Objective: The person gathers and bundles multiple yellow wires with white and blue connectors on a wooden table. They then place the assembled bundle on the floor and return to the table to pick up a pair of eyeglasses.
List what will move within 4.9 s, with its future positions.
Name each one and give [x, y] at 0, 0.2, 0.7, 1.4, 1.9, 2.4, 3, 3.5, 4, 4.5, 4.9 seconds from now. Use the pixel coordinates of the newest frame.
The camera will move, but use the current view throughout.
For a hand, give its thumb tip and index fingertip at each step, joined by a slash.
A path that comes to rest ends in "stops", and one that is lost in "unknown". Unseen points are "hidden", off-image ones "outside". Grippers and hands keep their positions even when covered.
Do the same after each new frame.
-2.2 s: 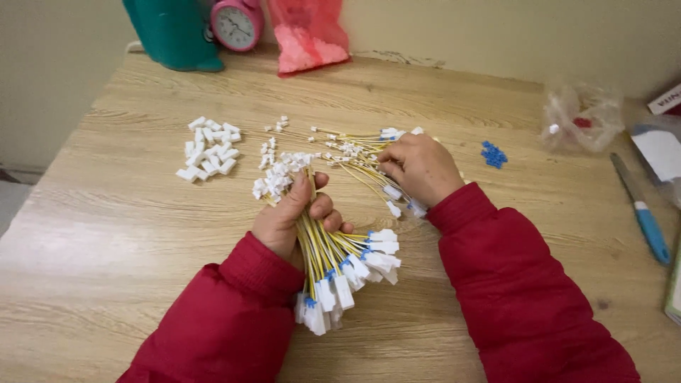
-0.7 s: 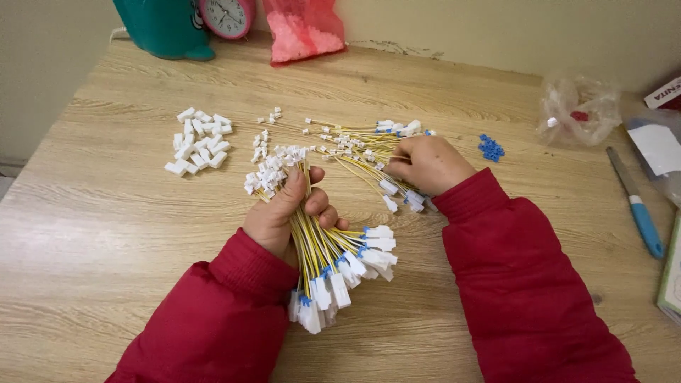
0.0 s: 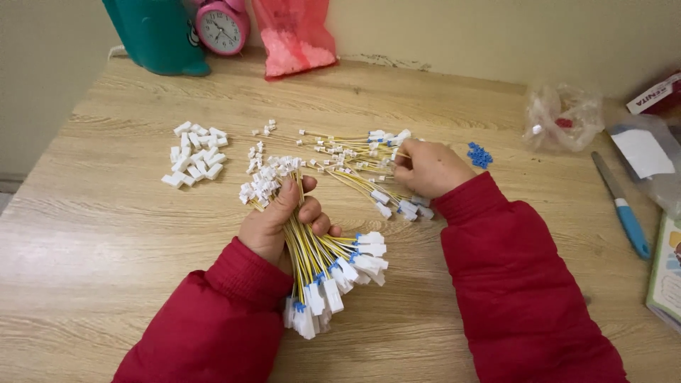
small bunch of yellow wires with connectors: [415, 170] [417, 163] [417, 157] [402, 168] [431, 163] [429, 174] [418, 186] [392, 190] [400, 182] [410, 188] [413, 174]
left hand: [290, 179]/[317, 181] [289, 178]/[315, 179] [288, 179]/[312, 181] [282, 179]/[308, 180] [284, 178]/[310, 182] [287, 181]/[310, 181] [314, 192]/[323, 194] [314, 191]/[310, 218] [311, 186]/[312, 213] [314, 197]/[327, 194] [303, 188]/[324, 187]
right hand: [394, 170]/[402, 169] [397, 156]/[409, 160] [387, 135]/[397, 153] [371, 188]/[362, 185] [387, 169]/[364, 168] [397, 181]/[389, 195] [369, 203]/[378, 203] [356, 206]/[375, 212] [376, 192]/[355, 190] [381, 198]/[354, 192] [375, 183]/[389, 192]

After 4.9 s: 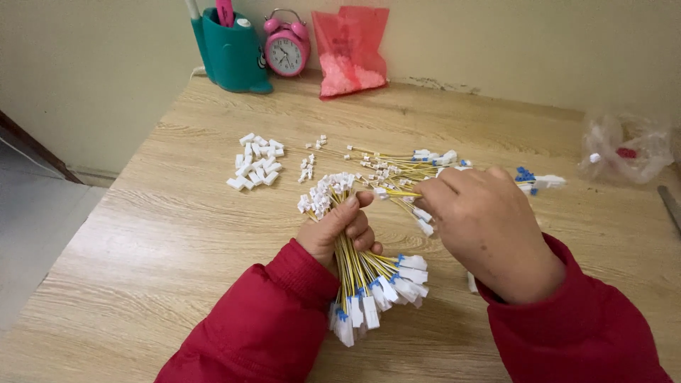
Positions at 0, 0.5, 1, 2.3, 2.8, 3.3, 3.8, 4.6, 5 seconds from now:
large bundle of yellow wires with white and blue connectors: [349, 253] [349, 250] [351, 258] [341, 273] [347, 265] [338, 261] stops
small bunch of yellow wires with connectors: [460, 191] [450, 191] [437, 210] hidden hidden hidden hidden hidden hidden
small bunch of yellow wires with connectors: hidden hidden hidden [483, 274] [470, 248] [474, 194] [438, 187] [470, 177] [472, 196]
left hand: [352, 197]/[370, 198] [352, 197]/[357, 212] [354, 203]/[361, 214] [359, 224]/[365, 218] [362, 209]/[367, 208] [337, 203]/[353, 204] [337, 207]/[348, 207] stops
right hand: [422, 197]/[435, 207] [421, 210]/[409, 201] [393, 206]/[405, 213] [535, 197]/[520, 175] [457, 244]/[472, 249] [457, 196]/[456, 191] [418, 193]/[430, 190] [455, 176]/[468, 190] [449, 204]/[470, 208]

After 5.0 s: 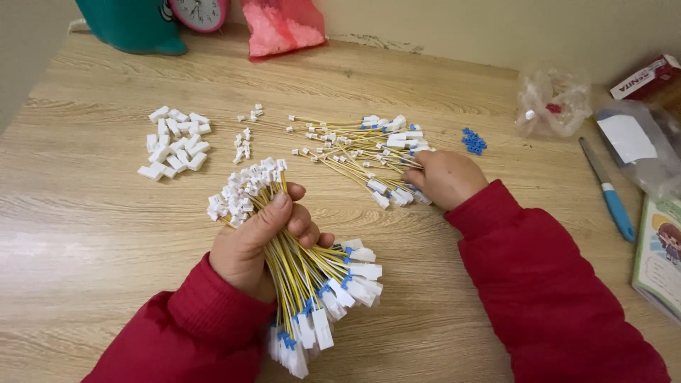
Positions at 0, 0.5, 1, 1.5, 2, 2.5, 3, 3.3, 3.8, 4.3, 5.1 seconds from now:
small bunch of yellow wires with connectors: [428, 165] [457, 128] [427, 146] [430, 145] [407, 119] [402, 102] [381, 126] [375, 125] [377, 120] [385, 130] [374, 145]
right hand: [405, 175]/[425, 177] [436, 128]/[441, 143] [405, 151]/[411, 153] [409, 144]/[421, 156] [384, 124]/[393, 128] [389, 93]/[394, 114] [356, 131]/[367, 127] [354, 137]/[368, 133] [356, 126]/[376, 134] [366, 128]/[381, 144] [351, 152]/[372, 151]

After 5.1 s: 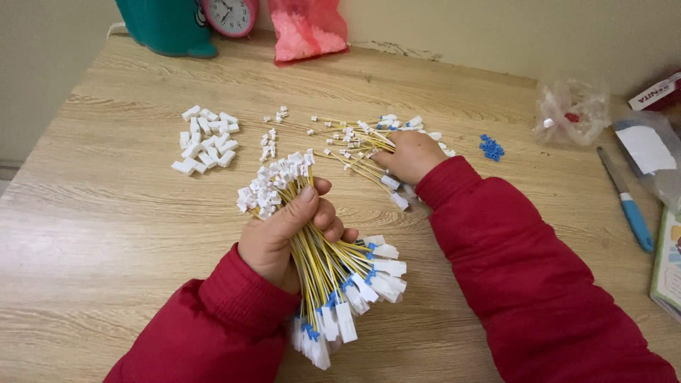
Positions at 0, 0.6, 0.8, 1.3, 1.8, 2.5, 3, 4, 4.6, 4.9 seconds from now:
large bundle of yellow wires with white and blue connectors: [314, 251] [317, 255] [319, 259] [315, 261] [348, 270] [358, 268] [387, 266] [319, 261] [310, 266] [307, 262]
small bunch of yellow wires with connectors: [396, 149] [479, 91] [459, 99] [459, 128] [413, 191] [458, 207] [440, 234] hidden hidden hidden
small bunch of yellow wires with connectors: hidden hidden hidden hidden hidden hidden hidden [413, 201] [411, 179] [414, 126]
left hand: [312, 192]/[325, 188] [313, 194]/[326, 189] [316, 195]/[328, 193] [315, 198]/[330, 198] [367, 201]/[381, 198] [390, 220]/[378, 193] [422, 226]/[411, 189] [332, 206]/[336, 196] [323, 210]/[329, 200] [321, 207]/[326, 200]
right hand: [373, 155]/[393, 155] [465, 71]/[465, 81] [447, 76]/[444, 97] [446, 111]/[418, 123] [386, 210]/[358, 204] [451, 149]/[427, 156] [419, 193]/[393, 164] [412, 196]/[407, 191] [401, 175]/[405, 177] [397, 127]/[401, 124]

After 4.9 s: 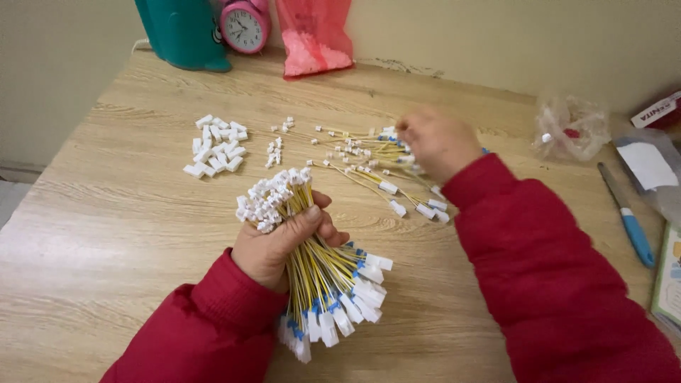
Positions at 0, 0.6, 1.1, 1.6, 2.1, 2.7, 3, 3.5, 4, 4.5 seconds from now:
small bunch of yellow wires with connectors: [415, 138] [494, 89] [399, 152] [442, 98] [389, 147] [392, 133] [380, 125] [384, 115] [406, 112] [384, 126]
right hand: [399, 139]/[403, 137] [489, 83]/[479, 78] [386, 157]/[390, 154] [434, 97]/[423, 103] [378, 159]/[374, 149] [376, 141]/[383, 137] [365, 132]/[378, 135] [376, 118]/[374, 121] [386, 110]/[397, 119] [364, 137]/[368, 116]

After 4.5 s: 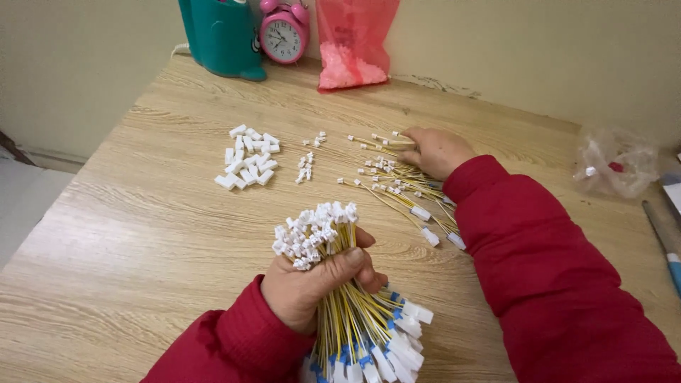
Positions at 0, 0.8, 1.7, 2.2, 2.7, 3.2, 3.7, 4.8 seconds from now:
large bundle of yellow wires with white and blue connectors: [346, 299] [340, 303] [334, 306] [343, 312] [339, 325] [336, 324] [362, 322] [340, 310]
small bunch of yellow wires with connectors: [420, 147] [482, 96] [482, 216] [422, 258] [422, 260] [430, 268] [412, 286] hidden
left hand: [360, 257]/[366, 244] [352, 257]/[357, 243] [343, 247]/[352, 235] [363, 260]/[369, 247] [360, 270]/[368, 259] [355, 272]/[362, 258] [394, 276]/[398, 246] [361, 262]/[358, 244]
right hand: [399, 157]/[404, 135] [469, 94]/[486, 112] [458, 200]/[464, 227] [383, 252]/[394, 260] [372, 256]/[376, 256] [387, 255]/[380, 259] [386, 255]/[366, 217] [484, 167]/[463, 145]

